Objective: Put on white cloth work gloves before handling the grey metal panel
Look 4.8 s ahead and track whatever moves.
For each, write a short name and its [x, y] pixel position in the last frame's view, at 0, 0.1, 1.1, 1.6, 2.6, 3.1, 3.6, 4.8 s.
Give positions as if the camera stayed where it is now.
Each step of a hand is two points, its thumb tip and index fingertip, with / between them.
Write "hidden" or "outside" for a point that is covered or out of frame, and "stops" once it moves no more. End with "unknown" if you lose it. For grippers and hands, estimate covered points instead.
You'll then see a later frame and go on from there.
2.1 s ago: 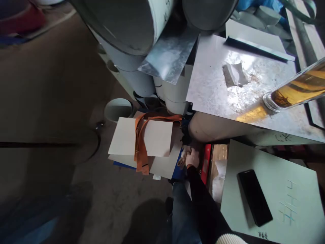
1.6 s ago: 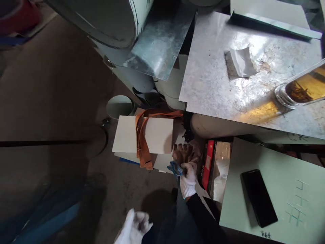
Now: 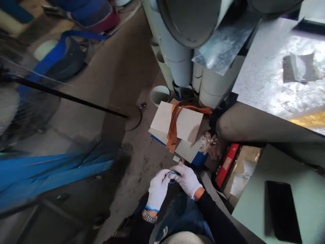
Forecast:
stained white work glove with blue cuff: [174, 174] [168, 180] outside outside outside outside hidden hidden
left hand: [171, 175]/[171, 174] [164, 178]/[165, 178] outside outside outside outside unknown
right hand: [172, 176]/[169, 171] [172, 178]/[168, 177] outside outside outside outside unknown

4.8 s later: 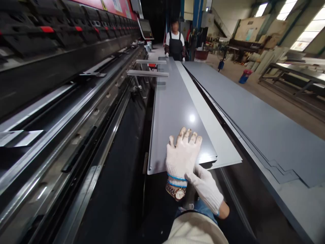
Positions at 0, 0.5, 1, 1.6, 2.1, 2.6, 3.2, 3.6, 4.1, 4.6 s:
stained white work glove with blue cuff: [184, 153] [187, 144] [192, 140] [201, 134] [213, 139] [211, 140] [206, 139] [209, 134] [201, 131] [200, 125]
left hand: [179, 136]/[186, 131] [183, 130]/[189, 127] [187, 128]/[193, 130] [215, 126]/[214, 124] [224, 118]/[223, 113] [213, 117]/[222, 112] [221, 127]/[230, 119] [223, 114]/[222, 106] [214, 117]/[207, 113] [213, 121]/[204, 110]
right hand: [186, 173]/[188, 177] [189, 158]/[189, 156] [201, 145]/[199, 147] [201, 154]/[202, 157] [223, 140]/[221, 142] [223, 139]/[220, 140] [214, 140]/[212, 145] [210, 148]/[218, 155] [218, 140]/[216, 133] [209, 136]/[206, 135]

